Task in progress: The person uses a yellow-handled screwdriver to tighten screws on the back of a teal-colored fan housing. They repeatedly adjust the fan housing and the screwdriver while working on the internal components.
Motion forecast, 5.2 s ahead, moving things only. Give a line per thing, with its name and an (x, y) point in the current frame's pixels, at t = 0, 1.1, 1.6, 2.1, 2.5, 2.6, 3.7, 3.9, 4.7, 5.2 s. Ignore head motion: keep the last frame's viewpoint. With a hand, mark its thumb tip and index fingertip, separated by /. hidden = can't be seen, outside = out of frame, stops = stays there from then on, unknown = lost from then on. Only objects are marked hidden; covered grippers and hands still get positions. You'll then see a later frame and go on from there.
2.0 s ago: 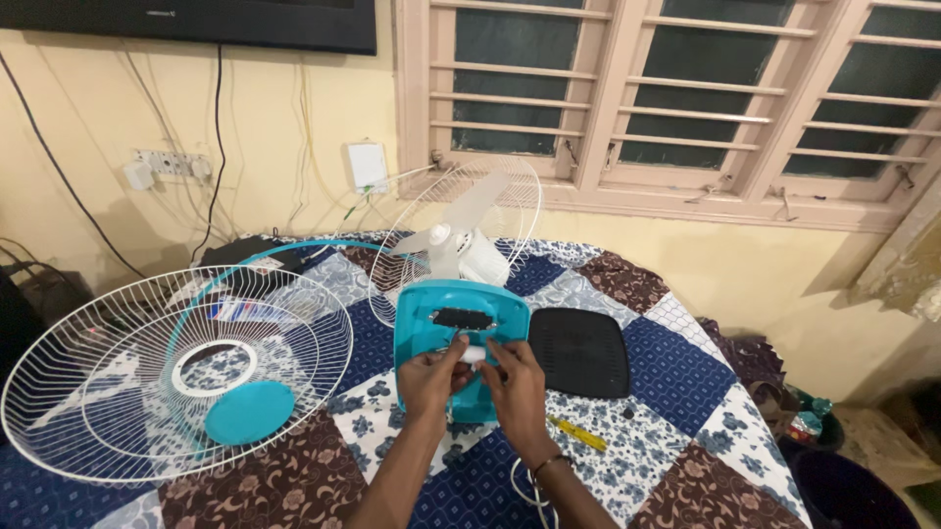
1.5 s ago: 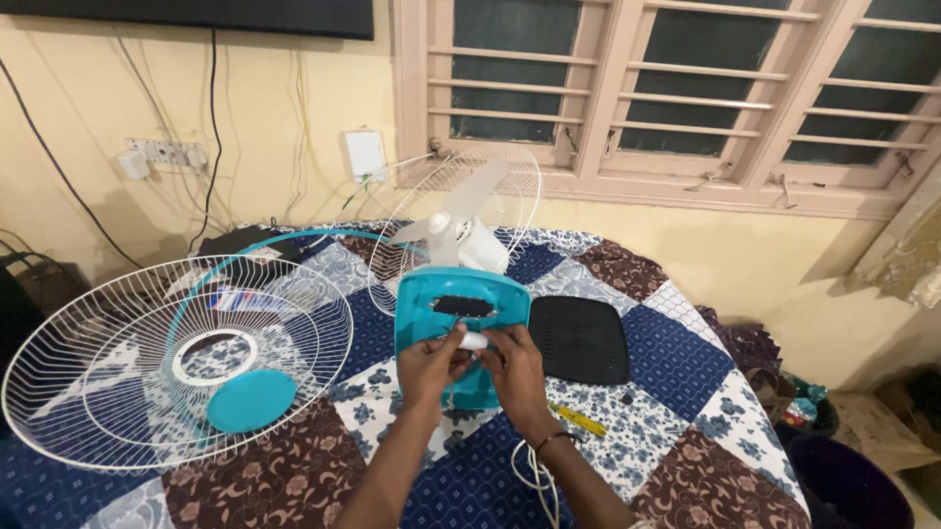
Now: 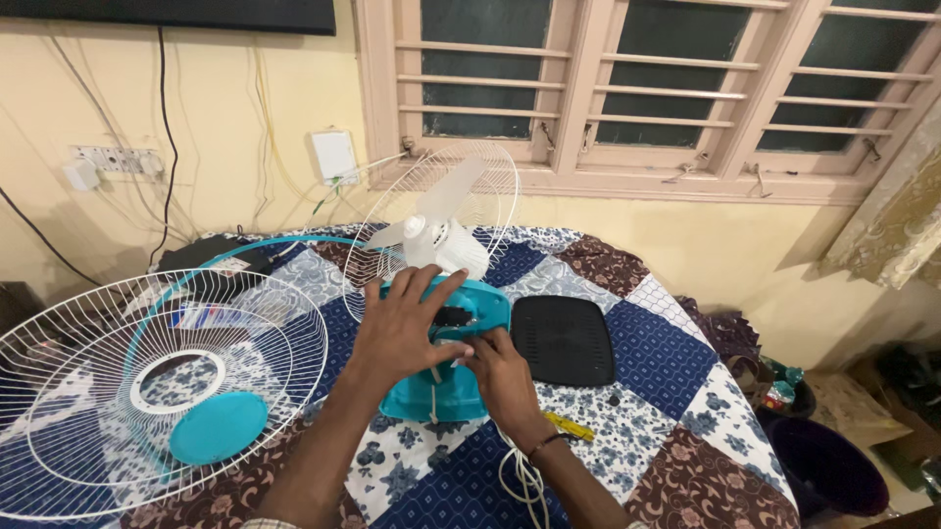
left hand: (469, 358)/(463, 272) (450, 358)/(449, 296) (443, 357)/(449, 338) (441, 357)/(447, 338) (441, 357)/(444, 340) (438, 357)/(440, 342) (439, 359)/(434, 342) stops
right hand: (462, 361)/(464, 342) (462, 357)/(467, 338) (463, 355)/(468, 335) (462, 354)/(469, 335) (484, 366)/(474, 347) (477, 373)/(478, 357) (456, 368)/(460, 366) (453, 367)/(465, 360) (455, 364)/(450, 369) (453, 361)/(449, 367)

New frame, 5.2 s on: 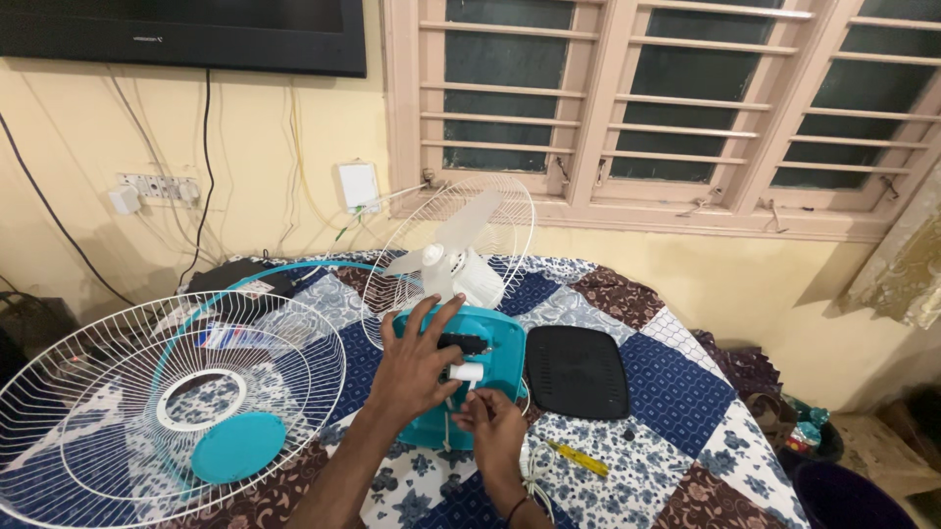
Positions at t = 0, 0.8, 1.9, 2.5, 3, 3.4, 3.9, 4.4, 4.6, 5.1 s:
yellow-handled screwdriver: (576, 457) (576, 457) (576, 457) (576, 457) (583, 454) (606, 431) (502, 433) (500, 430) (499, 427) (502, 423)
right hand: (470, 392)/(466, 398) (481, 400)/(461, 405) (473, 386)/(458, 402) (534, 412)/(535, 409) (578, 456)/(581, 446) (593, 440)/(597, 438) (492, 442)/(488, 423) (487, 439)/(487, 416) stops

